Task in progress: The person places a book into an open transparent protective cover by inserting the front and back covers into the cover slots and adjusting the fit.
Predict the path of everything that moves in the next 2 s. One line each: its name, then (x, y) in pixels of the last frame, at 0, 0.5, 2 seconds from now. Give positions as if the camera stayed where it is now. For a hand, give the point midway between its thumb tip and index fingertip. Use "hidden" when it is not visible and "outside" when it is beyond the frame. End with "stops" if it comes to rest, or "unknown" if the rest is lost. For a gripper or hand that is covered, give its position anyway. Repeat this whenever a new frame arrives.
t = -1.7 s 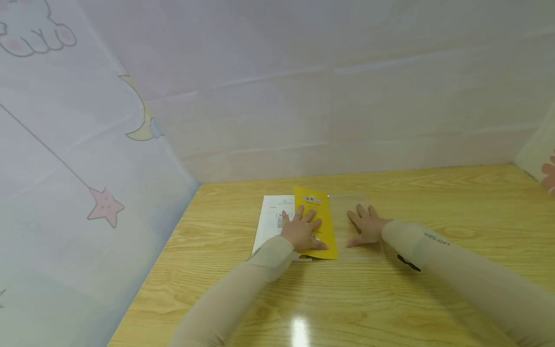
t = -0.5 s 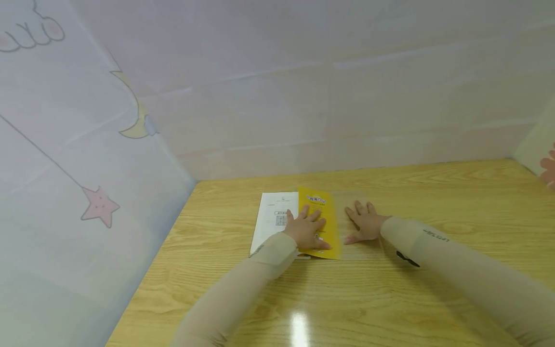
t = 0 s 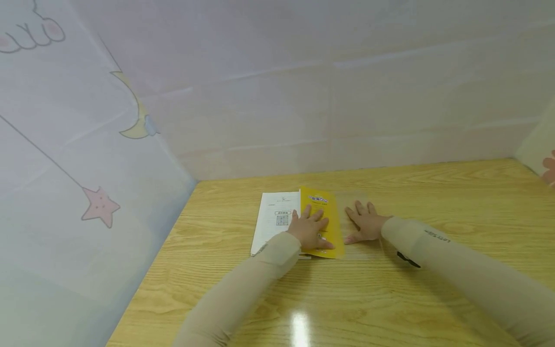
left hand: (338, 234) (338, 234) (327, 219)

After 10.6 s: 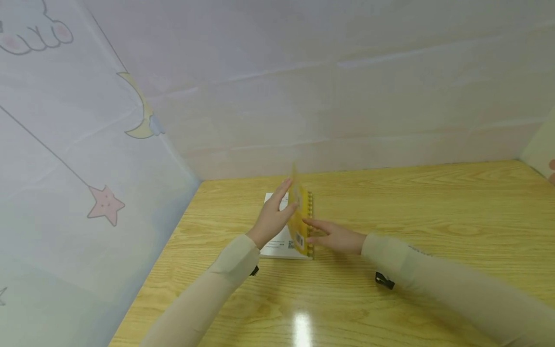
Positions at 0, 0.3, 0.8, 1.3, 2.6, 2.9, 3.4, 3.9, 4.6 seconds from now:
transparent plastic book cover: (299, 212) (295, 212) (286, 216) (285, 220) (286, 224) (286, 224) (285, 224) (284, 224) (284, 215)
left hand: (300, 190) (292, 194) (276, 208) (270, 221) (291, 236) (305, 235) (314, 227) (318, 226) (306, 213)
right hand: (311, 229) (311, 237) (310, 248) (311, 251) (316, 235) (327, 225) (333, 220) (335, 219) (339, 218)

